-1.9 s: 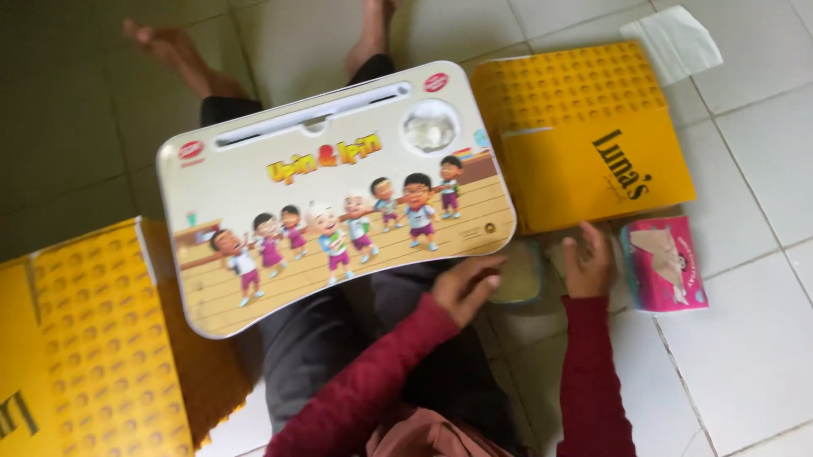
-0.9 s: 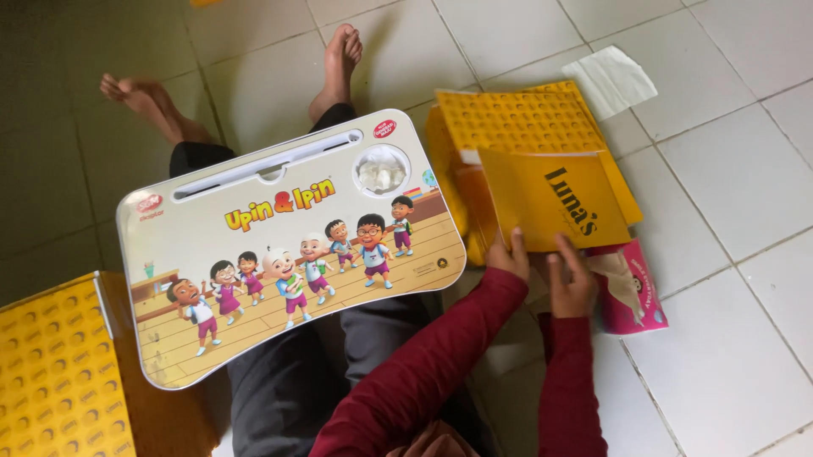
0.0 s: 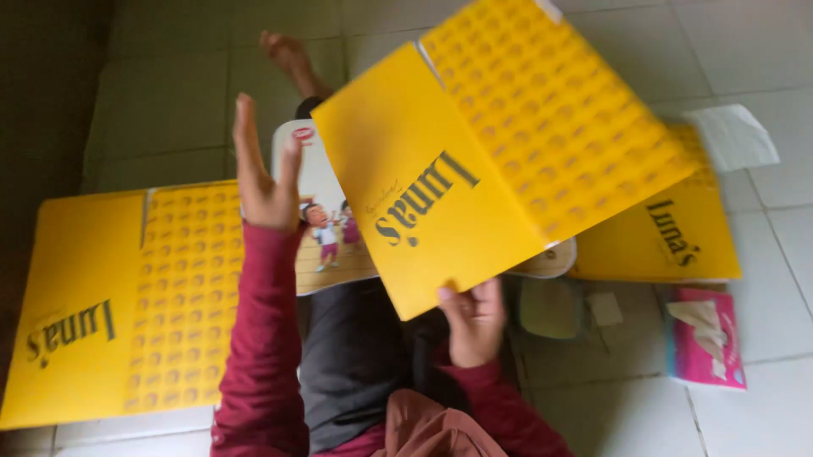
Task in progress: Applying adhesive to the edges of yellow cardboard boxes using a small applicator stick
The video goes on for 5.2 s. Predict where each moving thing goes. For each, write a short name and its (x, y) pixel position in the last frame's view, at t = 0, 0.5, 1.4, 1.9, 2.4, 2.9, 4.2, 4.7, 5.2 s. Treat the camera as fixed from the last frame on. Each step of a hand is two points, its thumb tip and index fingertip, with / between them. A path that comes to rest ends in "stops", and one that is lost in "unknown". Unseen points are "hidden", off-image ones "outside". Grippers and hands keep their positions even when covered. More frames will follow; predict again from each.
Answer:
flat yellow Luna's cardboard box: (489, 152) (370, 186) (361, 183) (404, 181) (418, 176) (414, 179) (408, 177) (390, 186) (379, 184)
small glue applicator stick: (601, 338) (601, 338) (601, 338) (604, 319) (608, 302) (581, 292) (571, 294) (451, 259) (401, 234)
left hand: (300, 144)/(253, 104) (363, 325)/(375, 304) (337, 270)/(350, 260) (365, 277)/(365, 271) (369, 260)/(383, 257) (377, 264)/(367, 246) (383, 260)/(370, 246) (389, 268)/(387, 258) (388, 268)/(382, 255)
right hand: (443, 291)/(468, 262) (421, 276)/(416, 240) (413, 295)/(419, 265) (621, 321)/(627, 312) (616, 314)/(620, 307) (591, 296)/(593, 292) (594, 292)/(590, 294) (478, 261)/(477, 263) (433, 235)/(427, 241)

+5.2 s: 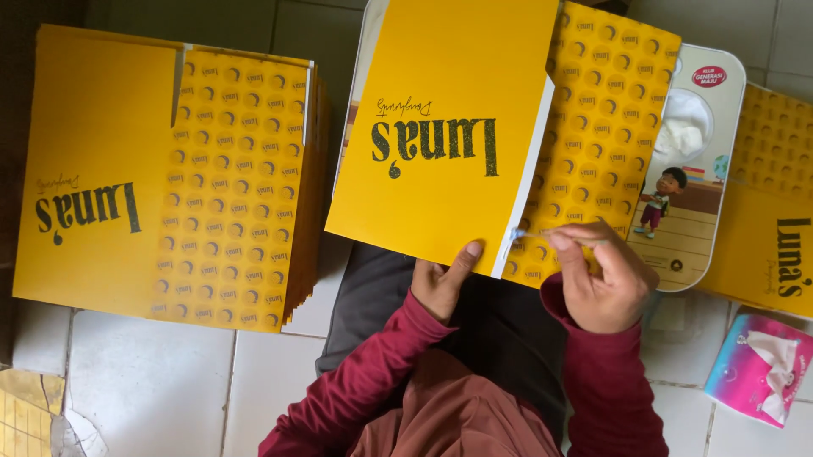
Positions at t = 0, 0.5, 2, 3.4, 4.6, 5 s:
small glue applicator stick: (542, 236) (523, 287) (527, 264) (549, 163) (563, 91) (553, 127)
left hand: (476, 245)/(471, 225) (474, 242)/(469, 225) (477, 242)/(471, 223) (476, 241)/(470, 222) (470, 244)/(459, 217) (469, 242)/(457, 215)
right hand: (566, 235)/(556, 239) (534, 280)/(528, 285) (543, 257)/(534, 258) (564, 153)/(554, 159) (579, 70)/(572, 86) (568, 97)/(563, 117)

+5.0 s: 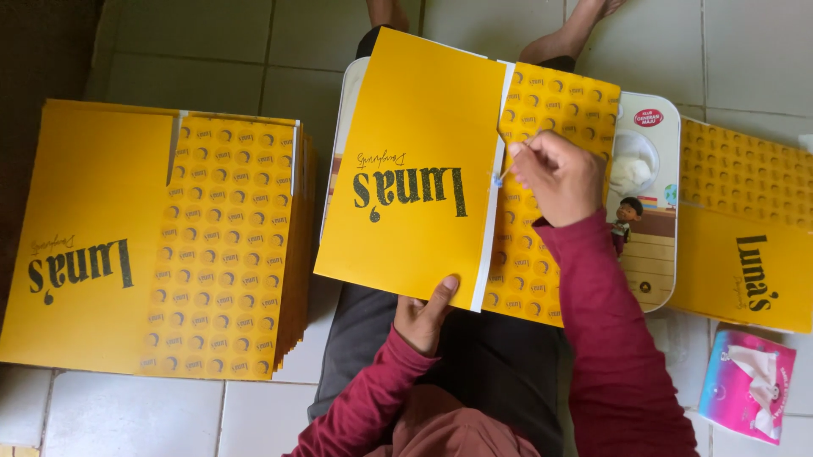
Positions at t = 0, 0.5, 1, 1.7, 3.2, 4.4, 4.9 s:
small glue applicator stick: (508, 171) (513, 133) (505, 226) (498, 245) (510, 347) (509, 316) (505, 306)
left hand: (448, 277)/(435, 252) (449, 277)/(436, 251) (448, 276)/(435, 248) (448, 273)/(435, 248) (453, 284)/(449, 285) (458, 283)/(459, 284) (460, 280)/(460, 285)
right hand: (522, 144)/(520, 161) (530, 113)/(525, 127) (520, 206)/(517, 221) (513, 232)/(507, 244) (524, 353)/(533, 363) (526, 323)/(536, 324) (527, 307)/(529, 309)

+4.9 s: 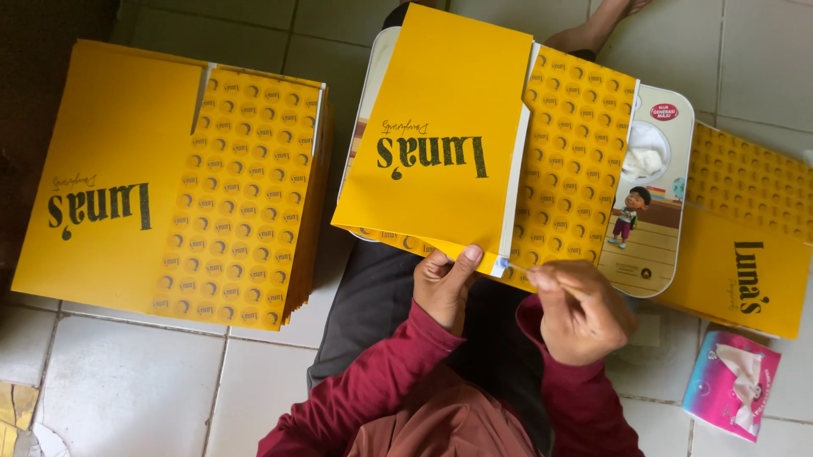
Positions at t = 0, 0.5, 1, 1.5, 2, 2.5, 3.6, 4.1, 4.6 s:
flat yellow Luna's cardboard box: (490, 152) (496, 158) (506, 157) (519, 151) (513, 154) (512, 146) (510, 149) stops
small glue applicator stick: (525, 270) (531, 323) (611, 337) (649, 344) stops
left hand: (477, 250)/(476, 255) (474, 252)/(469, 256) (453, 262)/(459, 252) (457, 254)/(458, 225) (454, 249)/(457, 224) (476, 246)/(475, 223) (481, 251)/(485, 236) stops
right hand: (545, 272)/(548, 273) (549, 323)/(553, 326) (716, 374)/(731, 388) (659, 353)/(681, 343) (502, 304)/(491, 286) (553, 283)/(551, 298) (535, 275)/(563, 251) (532, 274)/(563, 252) (530, 272)/(557, 252)

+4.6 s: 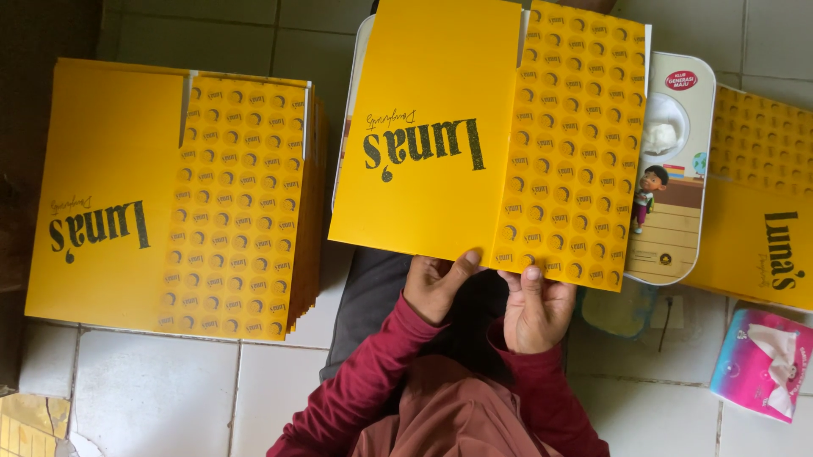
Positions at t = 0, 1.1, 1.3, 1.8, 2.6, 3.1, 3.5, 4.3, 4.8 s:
left hand: (479, 252)/(482, 237) (475, 247)/(473, 226) (471, 265)/(475, 247) (492, 98)/(497, 91) (500, 117)/(501, 108) (505, 123)/(504, 112) (508, 143)/(504, 112) (515, 150)/(516, 106) (519, 150)/(512, 107)
right hand: (530, 265)/(558, 242) (505, 240)/(496, 254) (509, 241)/(500, 257) (514, 246)/(504, 259) (498, 251)/(492, 260) stops

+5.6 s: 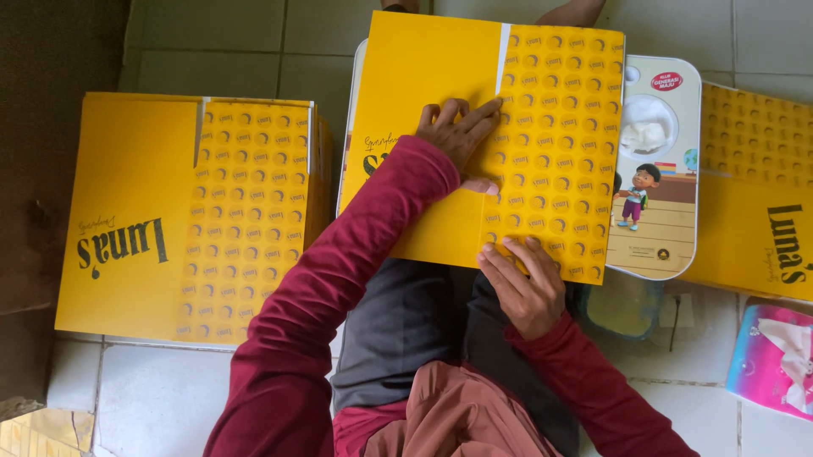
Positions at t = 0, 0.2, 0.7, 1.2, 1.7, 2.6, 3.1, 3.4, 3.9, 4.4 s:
crumpled white tissue wad: (644, 136) (644, 136) (644, 136) (644, 136) (644, 136) (644, 136) (644, 136) (643, 122) (486, 146) (492, 181)
left hand: (496, 195)/(495, 122) (497, 195)/(495, 118) (497, 192)/(493, 113) (496, 184)/(493, 108) (502, 185)/(492, 105) (502, 188)/(492, 103) (503, 190)/(497, 102) (504, 157)/(497, 102) (480, 132)/(495, 107) (476, 124)/(493, 106)
right hand: (490, 261)/(478, 257) (485, 262)/(478, 257) (485, 262)/(479, 257) (506, 250)/(498, 230) (556, 24)/(552, 12) (543, 22)/(556, 21) (672, 87)/(667, 77) (652, 120)/(650, 122) (501, 159)/(486, 164) (505, 188)/(493, 195)

